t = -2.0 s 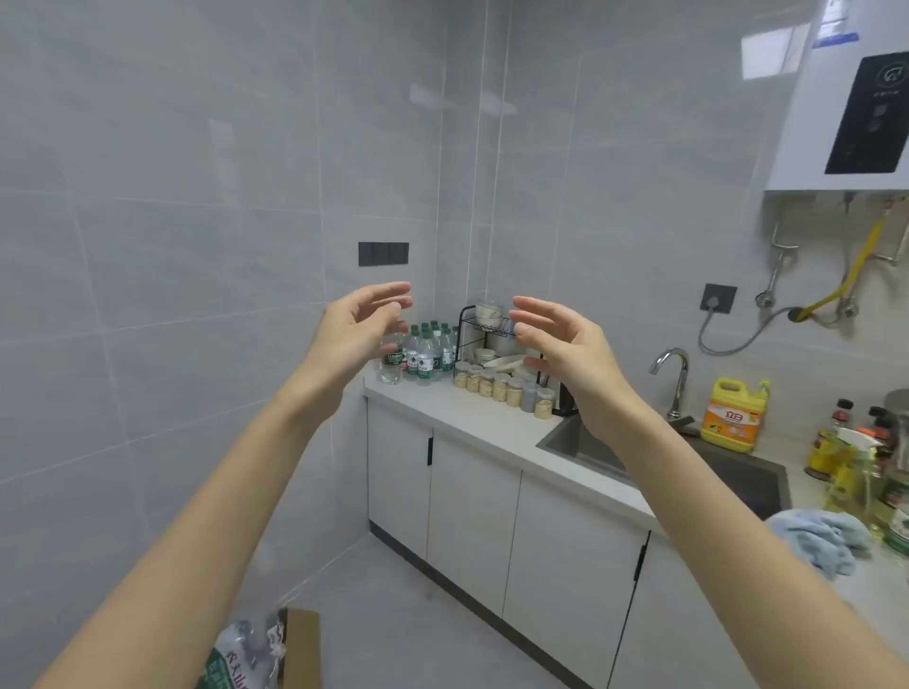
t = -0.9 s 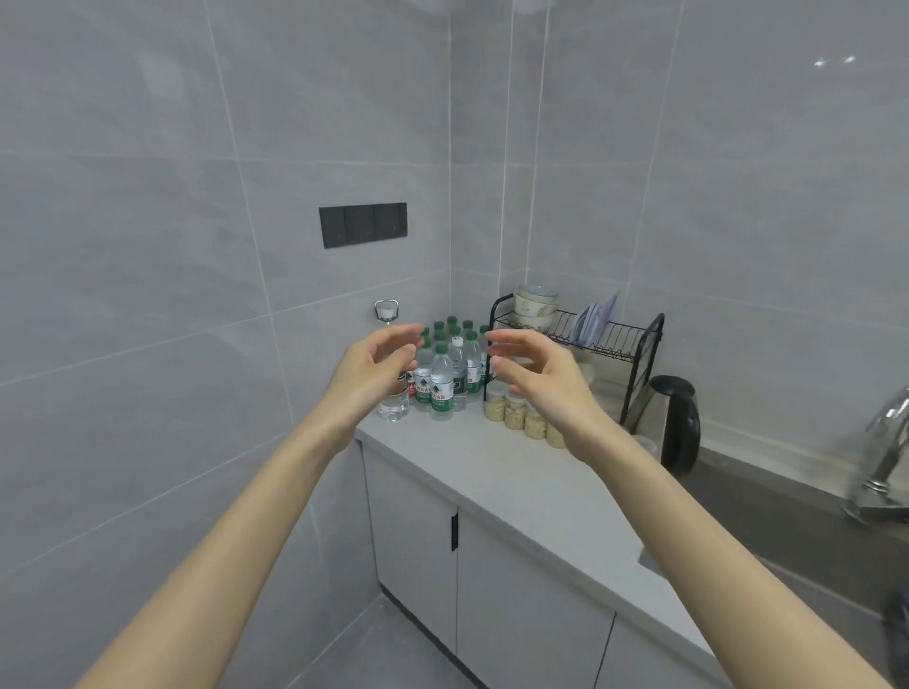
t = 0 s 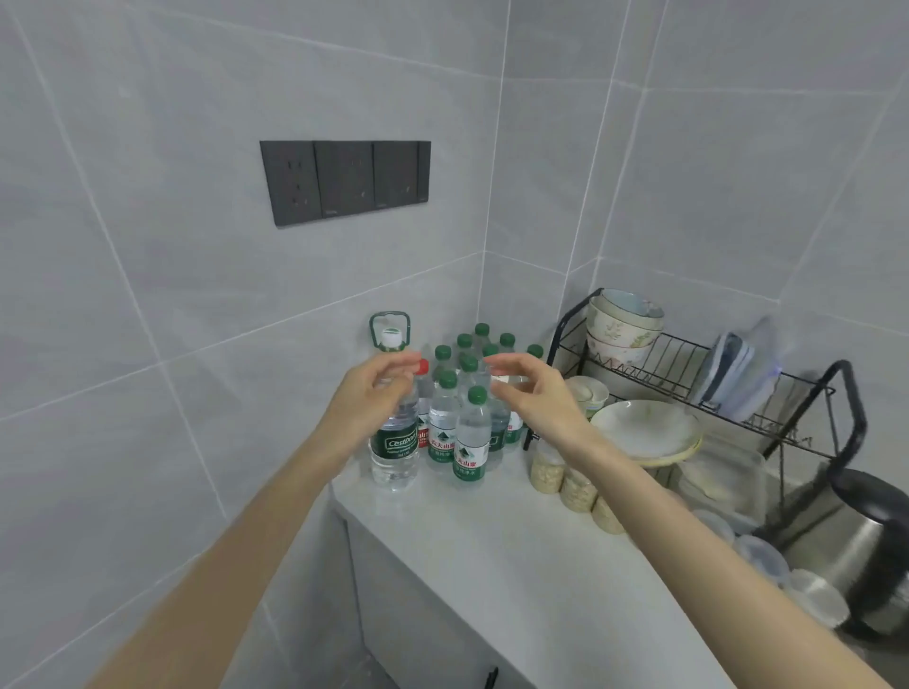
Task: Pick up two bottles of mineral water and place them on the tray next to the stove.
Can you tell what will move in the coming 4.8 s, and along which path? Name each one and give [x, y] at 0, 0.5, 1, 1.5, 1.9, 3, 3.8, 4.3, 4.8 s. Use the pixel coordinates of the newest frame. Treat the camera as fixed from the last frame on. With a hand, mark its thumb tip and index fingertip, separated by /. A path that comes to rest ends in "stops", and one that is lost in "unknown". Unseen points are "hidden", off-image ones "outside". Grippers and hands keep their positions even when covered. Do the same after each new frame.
green-capped water bottle: [472, 435] [472, 435] [473, 440] [481, 389] [456, 391] [406, 415] [436, 426] [421, 437] [429, 429]
green-capped water bottle: [445, 418] [445, 418] [445, 418] [445, 418] [451, 425] [469, 448] [505, 468] [505, 472] [514, 439]
left hand: [409, 375]/[425, 353] [423, 385]/[432, 370] [435, 404]/[444, 388] [487, 415]/[473, 377] [471, 418]/[460, 379] [425, 442]/[411, 405] [457, 451]/[438, 419] [445, 461]/[429, 428] [455, 450]/[437, 422]
right hand: [491, 380]/[484, 358] [468, 397]/[471, 375] [478, 412]/[477, 395] [499, 336]/[497, 312] [479, 332]/[477, 303] [468, 411]/[469, 398] [503, 452]/[508, 415] [490, 491]/[513, 458] [496, 446]/[520, 420]

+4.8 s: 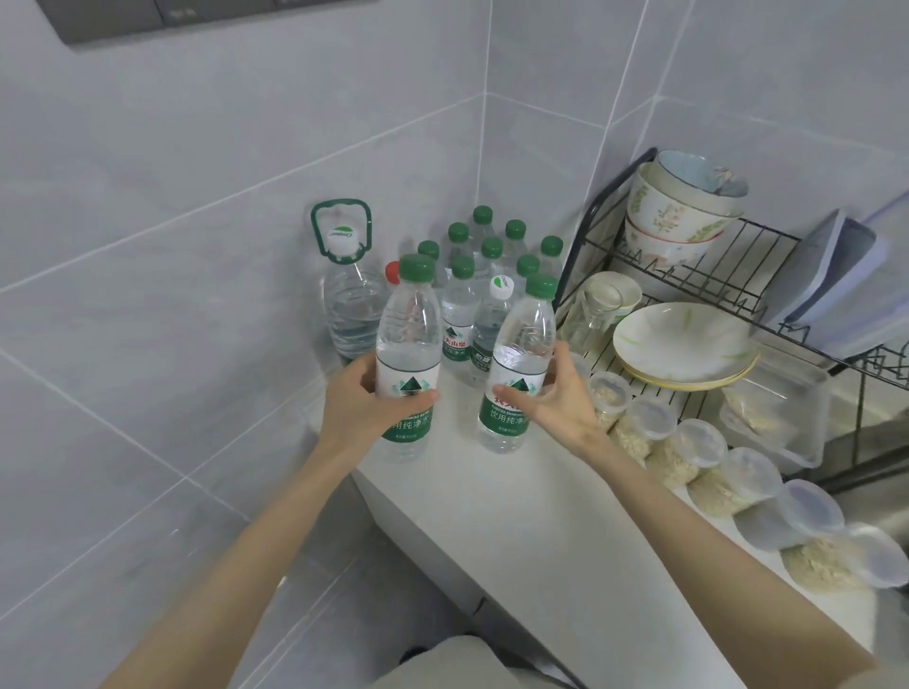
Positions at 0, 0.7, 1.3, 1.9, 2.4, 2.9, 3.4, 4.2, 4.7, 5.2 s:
green-capped water bottle: [408, 359] [501, 357] outside hidden hidden hidden hidden hidden hidden hidden
green-capped water bottle: [518, 365] [630, 379] outside hidden hidden hidden hidden hidden hidden hidden
left hand: [435, 400]/[411, 361] [521, 416]/[506, 357] outside unknown
right hand: [492, 389]/[526, 349] [583, 408]/[644, 357] outside unknown

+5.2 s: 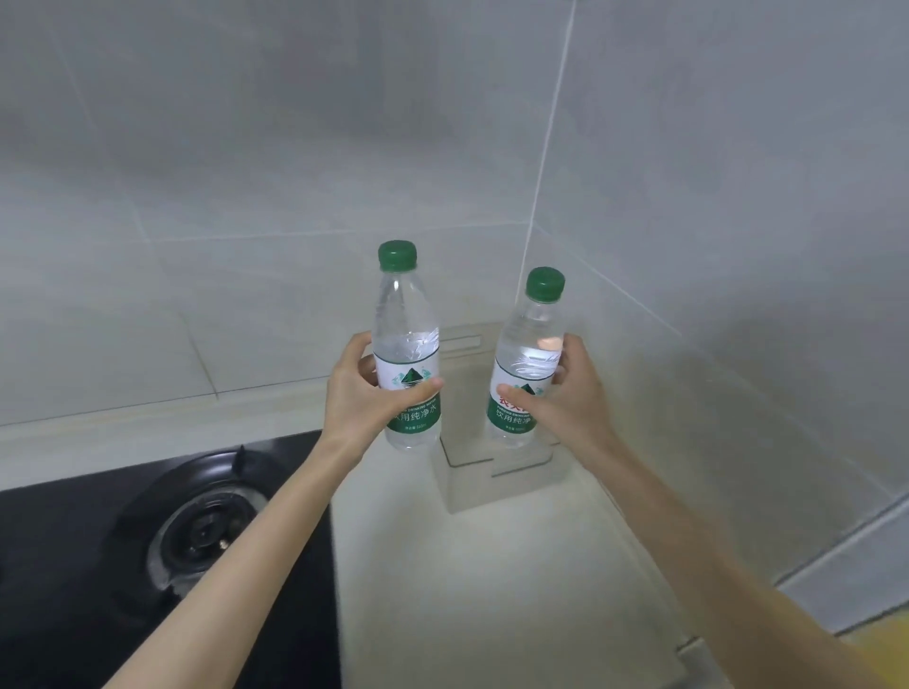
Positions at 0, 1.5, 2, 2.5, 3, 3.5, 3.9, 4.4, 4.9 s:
green-capped water bottle: [408, 348] [429, 367] [440, 363] [463, 318] [488, 328] [497, 334] [497, 339] stops
green-capped water bottle: [524, 359] [489, 403] [489, 403] [489, 403] [489, 403] [489, 403] [489, 403] [489, 399] [483, 381]
left hand: [439, 386]/[394, 348] [460, 393]/[415, 358] [464, 396]/[424, 358] [440, 398]/[409, 361] [434, 392]/[422, 370] [425, 392]/[419, 364] stops
right hand: [498, 392]/[535, 347] [486, 386]/[490, 370] [433, 322]/[427, 298] [462, 264]/[463, 249] [483, 296]/[483, 287] [498, 304]/[499, 295] [505, 312]/[496, 300] [481, 369]/[484, 355] [487, 350]/[481, 341]

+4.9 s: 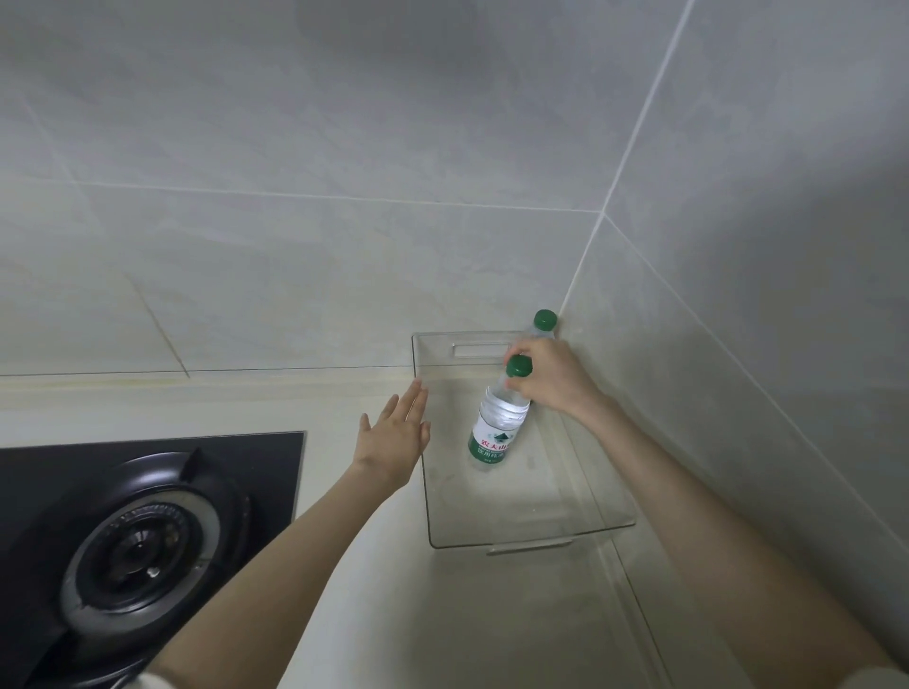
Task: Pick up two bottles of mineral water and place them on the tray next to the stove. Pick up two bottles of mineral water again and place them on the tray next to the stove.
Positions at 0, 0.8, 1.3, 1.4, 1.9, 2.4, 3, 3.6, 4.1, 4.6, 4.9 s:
green-capped water bottle: [500, 415] [489, 366] [495, 373] [495, 373] [495, 373] [495, 373] hidden hidden hidden hidden hidden
left hand: [420, 423]/[421, 384] [419, 425]/[421, 383] [430, 417]/[424, 378] [417, 419]/[415, 376] [234, 510]/[242, 433] outside unknown
right hand: [510, 383]/[504, 368] [503, 332]/[500, 305] [501, 354]/[508, 320] [499, 366]/[503, 328] [380, 490]/[366, 430] outside unknown

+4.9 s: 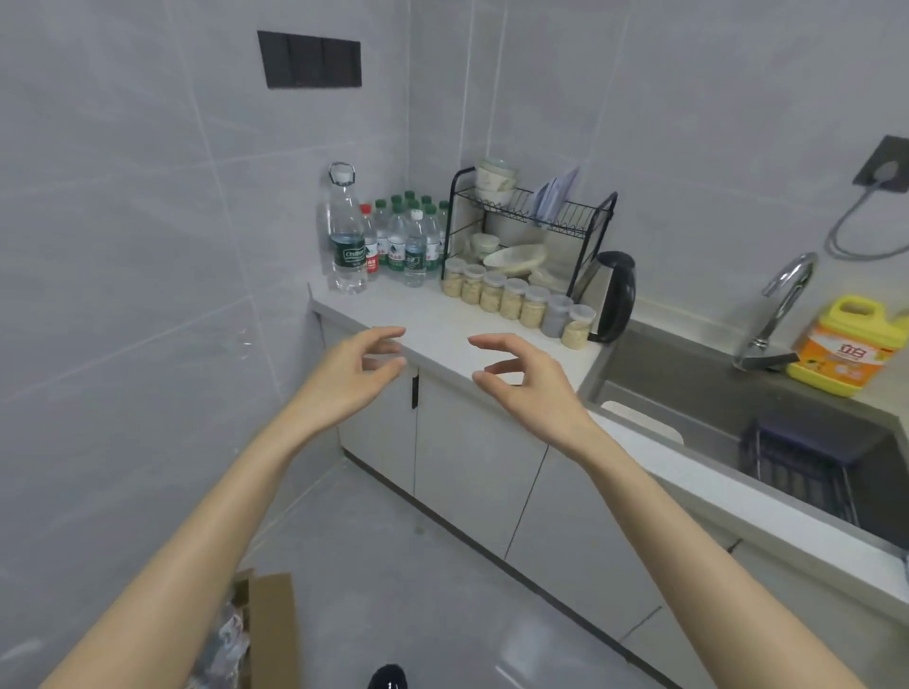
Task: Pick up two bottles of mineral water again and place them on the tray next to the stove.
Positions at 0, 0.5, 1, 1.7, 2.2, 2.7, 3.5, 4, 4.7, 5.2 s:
white-capped water bottle: [415, 249] [415, 249] [415, 249] [417, 251] [388, 275] [379, 272] [379, 275] [378, 275] [379, 278] [378, 284]
green-capped water bottle: [396, 240] [396, 240] [396, 240] [396, 240] [396, 240] [396, 240] [398, 244] [408, 254] [411, 264] [415, 276]
left hand: [403, 357]/[406, 325] [382, 251]/[387, 238] [388, 217]/[391, 207] [380, 233]/[384, 227] [385, 268]/[378, 254] [384, 258]/[376, 240] [387, 248]/[380, 239] [386, 251]/[380, 240] [387, 262]/[375, 242] [390, 275]/[372, 252]
right hand: [475, 371]/[467, 337] [421, 244]/[419, 225] [423, 209]/[420, 196] [415, 220]/[418, 212] [384, 238]/[377, 228] [379, 234]/[370, 222] [394, 218]/[398, 214] [400, 223]/[401, 216] [407, 247]/[408, 224] [402, 275]/[417, 251]

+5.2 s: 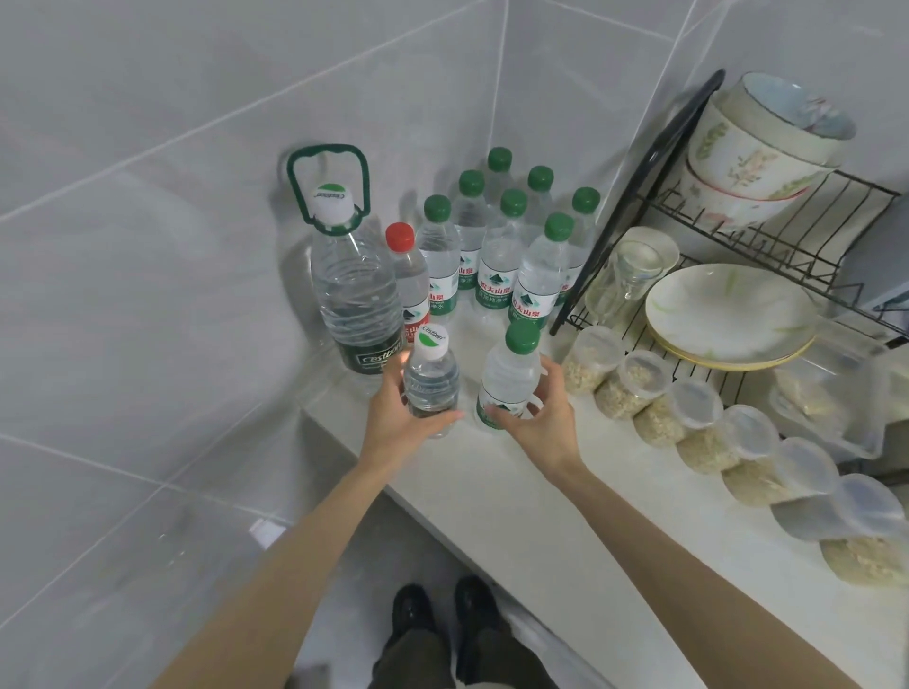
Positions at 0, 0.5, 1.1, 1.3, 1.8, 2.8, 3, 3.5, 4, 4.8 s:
white-capped water bottle: [430, 381] [449, 377] [514, 364] [550, 406] outside hidden hidden hidden hidden hidden
green-capped water bottle: [508, 376] [514, 365] [601, 366] [662, 429] outside hidden hidden hidden hidden hidden
left hand: [461, 419]/[420, 355] [475, 413]/[444, 343] [552, 407]/[522, 314] [582, 463]/[558, 360] outside unknown
right hand: [488, 413]/[526, 361] [495, 393]/[531, 346] [578, 408]/[625, 340] [625, 479]/[696, 408] outside unknown

